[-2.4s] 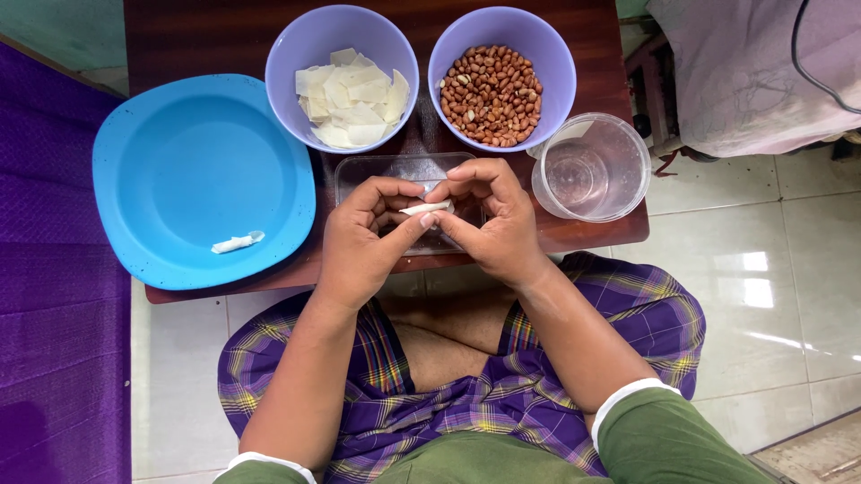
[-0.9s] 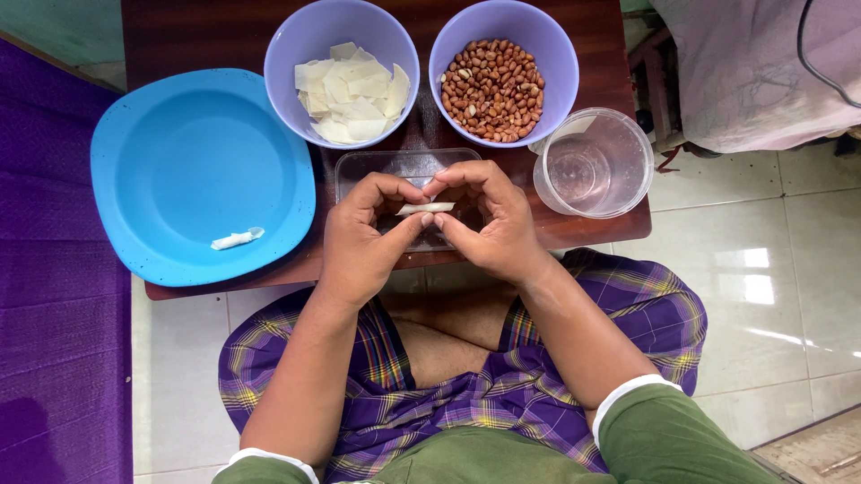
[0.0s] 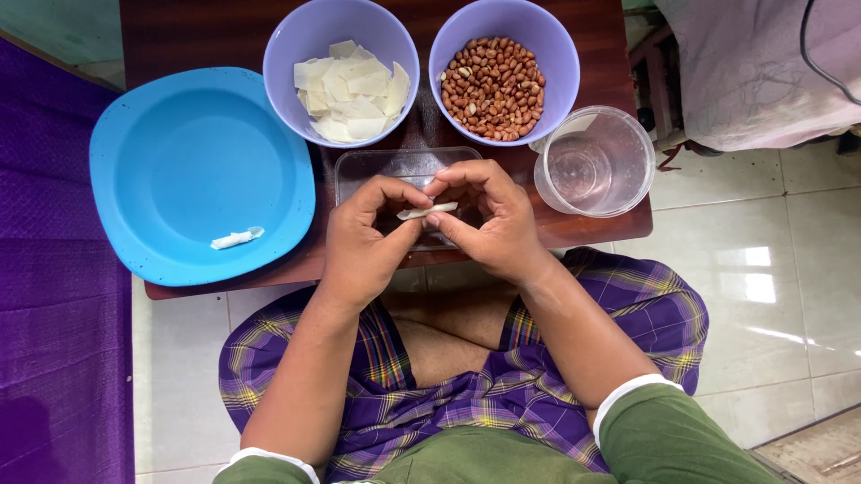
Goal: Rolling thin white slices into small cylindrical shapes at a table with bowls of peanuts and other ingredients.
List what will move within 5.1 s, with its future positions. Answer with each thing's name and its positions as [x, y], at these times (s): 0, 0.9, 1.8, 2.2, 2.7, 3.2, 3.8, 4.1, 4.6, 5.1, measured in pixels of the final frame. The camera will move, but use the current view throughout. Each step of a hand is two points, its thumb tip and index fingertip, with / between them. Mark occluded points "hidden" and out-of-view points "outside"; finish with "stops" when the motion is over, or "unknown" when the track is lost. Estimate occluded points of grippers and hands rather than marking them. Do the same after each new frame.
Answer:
left hand: [427, 219]/[425, 205] [434, 216]/[426, 196] [431, 215]/[415, 192] [426, 216]/[407, 189] [418, 213]/[396, 182] [427, 223]/[396, 181] [425, 221]/[401, 184] [433, 221]/[413, 181] [431, 214]/[424, 193] [428, 212]/[420, 189]
right hand: [425, 216]/[438, 176] [428, 217]/[438, 181] [432, 217]/[440, 176] [431, 219]/[443, 166] [432, 219]/[443, 165] [422, 223]/[427, 197] [426, 218]/[435, 213] [429, 212]/[435, 211] [428, 212]/[433, 204] [423, 220]/[428, 198]

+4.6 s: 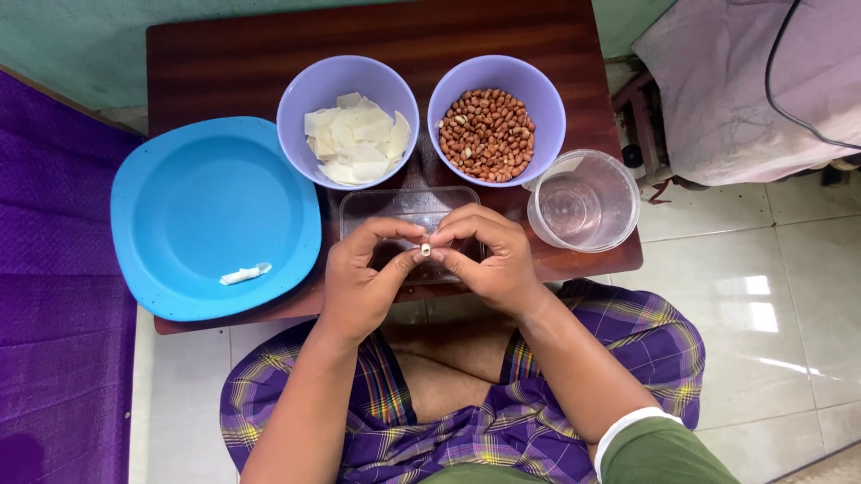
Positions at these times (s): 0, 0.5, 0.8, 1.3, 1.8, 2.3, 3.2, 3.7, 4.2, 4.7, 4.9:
left hand: [431, 252]/[424, 233] [428, 250]/[421, 229] [428, 250]/[423, 229] [430, 250]/[425, 232] [430, 253]/[421, 231] [428, 250]/[411, 230] [426, 250]/[405, 228] [428, 251]/[411, 231] [430, 256]/[415, 237] stops
right hand: [429, 250]/[433, 243] [424, 258]/[428, 238] [424, 260]/[427, 245] [425, 257]/[428, 248] [422, 259]/[426, 240] [428, 248]/[433, 227] [428, 251]/[433, 233] [428, 250]/[433, 231] [430, 250]/[435, 225] stops

